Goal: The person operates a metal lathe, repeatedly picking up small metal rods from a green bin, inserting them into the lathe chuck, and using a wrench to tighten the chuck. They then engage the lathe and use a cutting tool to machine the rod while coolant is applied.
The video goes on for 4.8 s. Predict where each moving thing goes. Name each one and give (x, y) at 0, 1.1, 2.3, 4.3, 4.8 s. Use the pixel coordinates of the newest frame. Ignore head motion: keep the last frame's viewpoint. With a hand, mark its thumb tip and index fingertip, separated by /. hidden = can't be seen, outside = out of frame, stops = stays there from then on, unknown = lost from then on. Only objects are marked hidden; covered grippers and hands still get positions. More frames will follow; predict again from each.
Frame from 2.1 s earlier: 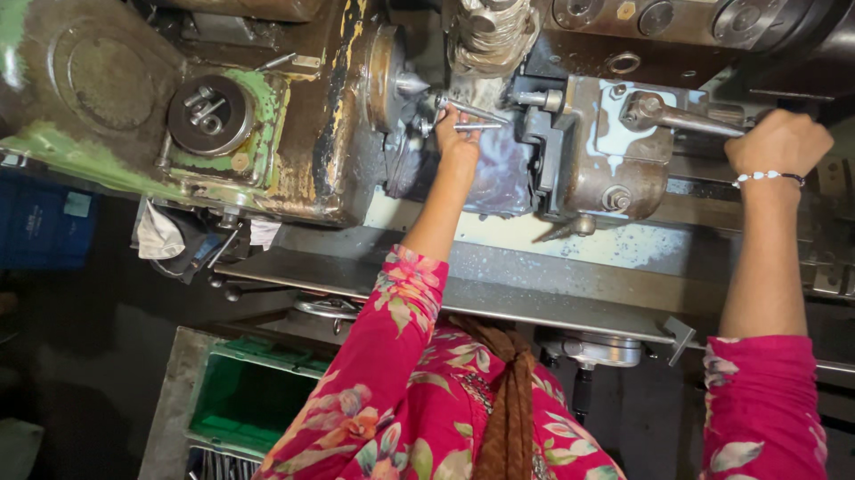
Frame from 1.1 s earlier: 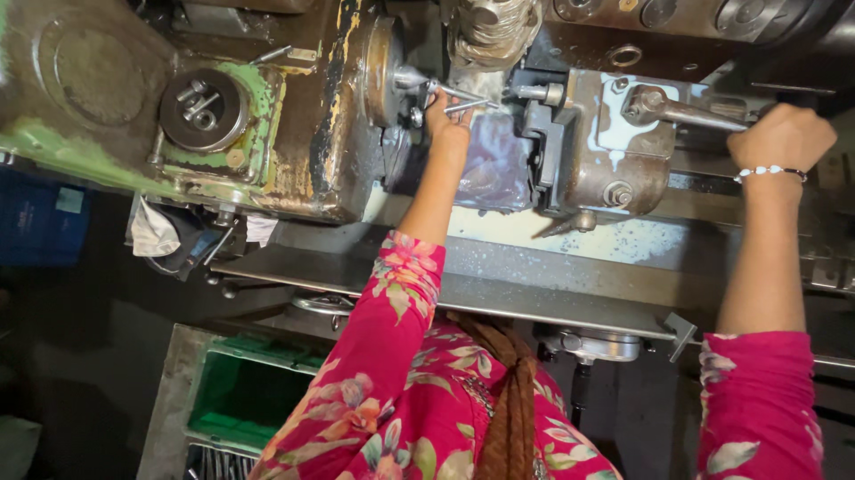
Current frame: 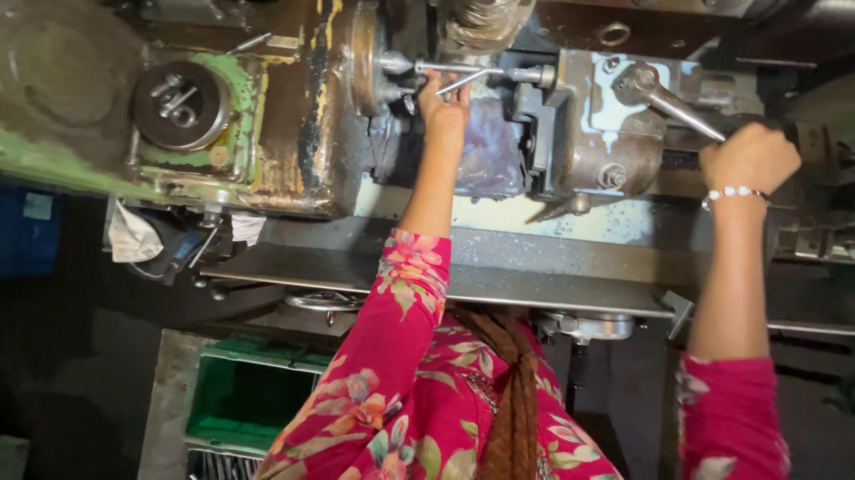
steel tailstock lever with black knob: (687, 115) (651, 346) stops
steel rod: (461, 83) (319, 357) (441, 376) hidden hidden
round steel drive collar: (410, 103) (317, 352) (439, 373) hidden hidden
left hand: (427, 70)/(433, 69) (336, 338)/(336, 342) (455, 356)/(458, 367) unknown
right hand: (720, 149)/(742, 153) (599, 373)/(613, 379) (489, 361)/(483, 375) (633, 393)/(644, 391) (614, 377)/(618, 373)

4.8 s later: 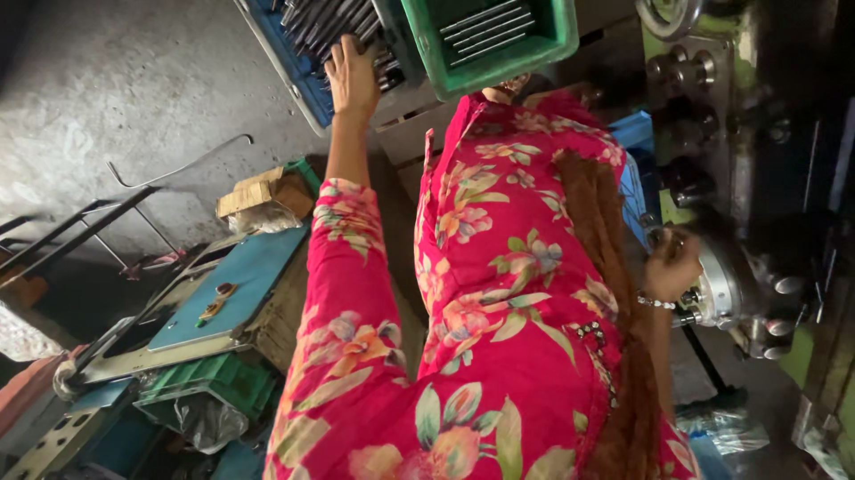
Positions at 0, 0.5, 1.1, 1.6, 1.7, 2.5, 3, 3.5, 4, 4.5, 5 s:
steel rod: hidden (398, 25) (662, 182) (732, 249) (697, 268) (568, 235) (579, 245) (725, 210) outside outside outside
round steel drive collar: hidden (654, 191) (763, 186) (740, 245) (711, 274) (668, 198) (675, 219) (814, 240) outside outside outside
small metal wrench: hidden hidden (760, 224) (719, 243) (716, 242) (686, 233) (686, 247) (836, 292) outside hidden hidden
left hand: (369, 68)/(374, 46) (408, 6)/(419, 12) (754, 176)/(729, 194) (741, 279)/(776, 239) (705, 297)/(745, 273) (649, 179)/(634, 180) (661, 215)/(636, 219) (783, 232)/(752, 231) outside outside outside
right hand: (666, 230)/(672, 230) (672, 203)/(680, 202) (743, 231)/(770, 240) (727, 264)/(705, 250) (671, 252)/(660, 244) (671, 245)/(696, 242) (668, 260)/(690, 252) (806, 290)/(844, 301) outside outside outside

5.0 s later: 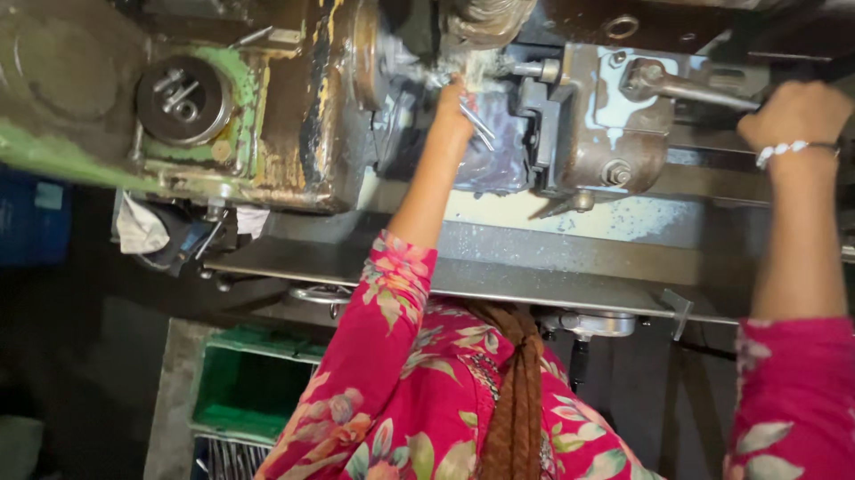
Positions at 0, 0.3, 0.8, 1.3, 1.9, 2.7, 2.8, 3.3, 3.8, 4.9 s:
steel tailstock lever with black knob: (708, 93) (709, 78) (707, 87) (712, 84) (706, 82) (687, 56) (691, 55) (714, 51) (714, 51) hidden
steel rod: (478, 69) (475, 100) (472, 96) (480, 94) (460, 72) (448, 40) (444, 50) (416, 114) (334, 291) (397, 328)
steel rod: (474, 121) (480, 87) (467, 85) (485, 81) (457, 66) (447, 44) (444, 53) (462, 56) hidden hidden
round steel drive collar: (450, 83) (446, 78) (436, 75) (450, 67) (420, 61) (402, 46) (400, 55) (420, 60) hidden hidden
round steel drive collar: (436, 120) (427, 104) (424, 107) (432, 98) (409, 91) (399, 67) (397, 76) (384, 83) (334, 284) (435, 337)
left hand: (463, 70)/(465, 71) (458, 83)/(452, 78) (446, 79)/(440, 81) (456, 73)/(451, 75) (429, 60)/(428, 62) (408, 43)/(411, 46) (410, 50)/(412, 52) (420, 72)/(431, 79) (384, 268)/(379, 264) (476, 326)/(464, 329)
right hand: (752, 124)/(782, 127) (755, 105)/(775, 92) (764, 112)/(774, 98) (755, 108)/(779, 98) (746, 101)/(779, 89) (736, 84)/(760, 66) (738, 81)/(773, 62) (759, 300)/(773, 300) (542, 292)/(544, 292) (497, 319)/(494, 326)

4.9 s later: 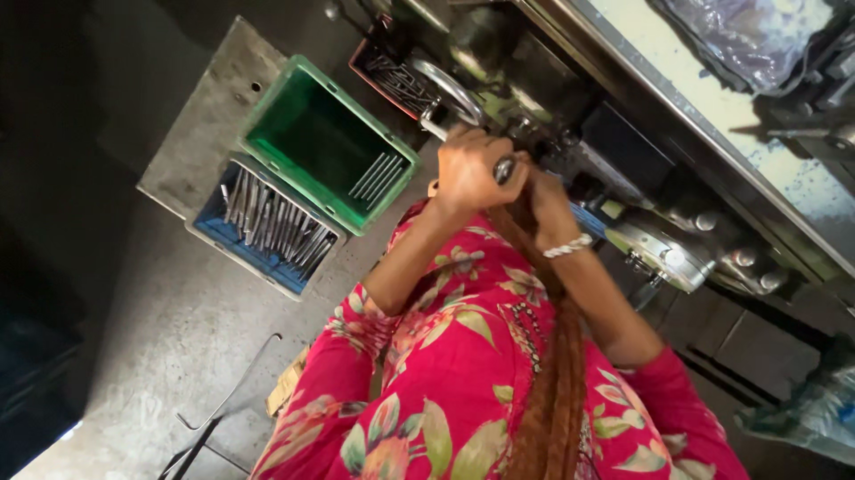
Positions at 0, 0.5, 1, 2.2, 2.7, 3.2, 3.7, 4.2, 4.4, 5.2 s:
steel rod: (452, 139) (498, 198) (388, 150) hidden hidden hidden hidden hidden hidden hidden
steel rod: hidden hidden hidden hidden hidden (493, 114) (561, 154) (626, 160) (593, 208) (586, 137)
round steel drive collar: (504, 169) (518, 141) (597, 194) hidden hidden (608, 117) (597, 120) (617, 155) (610, 211) (635, 61)
small metal wrench: hidden (548, 148) hidden hidden hidden hidden (621, 150) (634, 167) (641, 157) (680, 98)
left hand: (523, 168)/(506, 167) (515, 119)/(510, 145) (406, 137)/(401, 151) (393, 114)/(395, 111) (316, 180)/(307, 170) (488, 109)/(480, 98) (585, 119)/(601, 127) (623, 174)/(641, 121) (582, 223)/(636, 190) (662, 83)/(632, 94)
right hand: (527, 166)/(519, 173) (533, 138)/(541, 134) (597, 196)/(606, 198) (625, 239)/(637, 245) (609, 221)/(618, 220) (616, 133)/(619, 136) (623, 153)/(635, 151) (659, 175)/(627, 176) (610, 204)/(582, 218) (678, 116)/(705, 101)

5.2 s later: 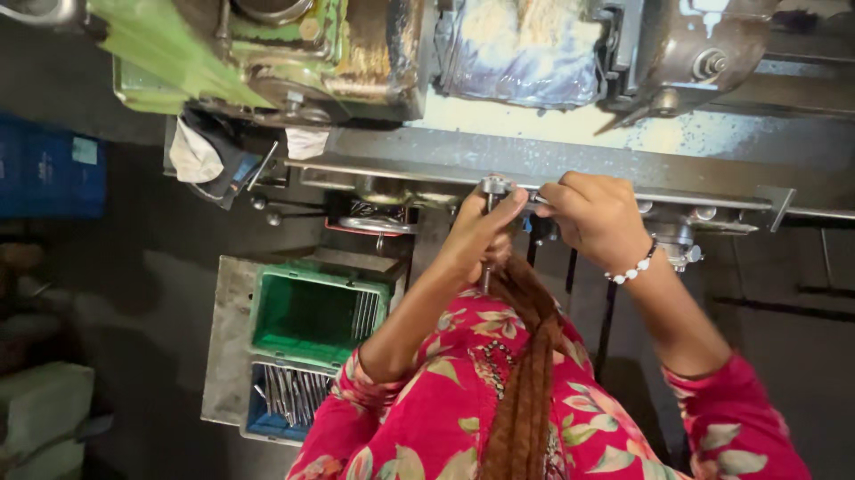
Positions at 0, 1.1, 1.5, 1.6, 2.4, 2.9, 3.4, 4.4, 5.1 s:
steel tailstock lever with black knob: hidden (771, 25) (727, 37) (720, 31) (743, 12) (741, 14) (733, 6) outside outside
steel rod: (489, 240) (506, 103) (525, 26) (509, 9) outside outside outside outside outside
round steel drive collar: hidden hidden outside outside (448, 2) outside outside outside outside
round steel drive collar: (496, 185) (493, 44) outside outside outside outside outside outside outside
left hand: (517, 193)/(512, 202) (521, 54)/(511, 63) outside outside outside outside outside outside outside
right hand: (545, 208)/(549, 195) (757, 63)/(759, 84) (750, 60)/(790, 55) (747, 60)/(782, 59) (768, 48)/(796, 45) (760, 53)/(802, 39) unknown

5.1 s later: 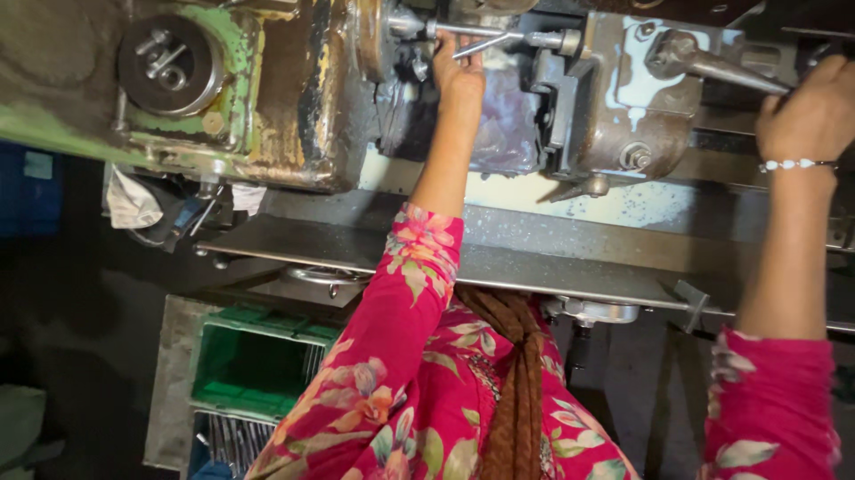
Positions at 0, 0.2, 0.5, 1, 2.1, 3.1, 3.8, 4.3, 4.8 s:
steel tailstock lever with black knob: (735, 73) (756, 72) (756, 72) hidden hidden hidden hidden hidden hidden
steel rod: (480, 45) (469, 92) (420, 169) (436, 331) (449, 332) (443, 330) hidden hidden hidden
round steel drive collar: (421, 67) (424, 50) (417, 162) (434, 328) (502, 348) (631, 364) hidden hidden hidden
left hand: (438, 30)/(442, 28) (449, 40)/(443, 36) (446, 173)/(419, 162) (456, 319)/(449, 319) (511, 343)/(496, 347) (439, 324)/(432, 308) unknown
right hand: (778, 107)/(812, 96) (790, 179)/(813, 178) (678, 273)/(685, 267) (561, 321)/(551, 321) (518, 332)/(519, 350) (656, 354)/(666, 353) (610, 343)/(616, 339) (609, 338)/(614, 334) (546, 322)/(549, 319)

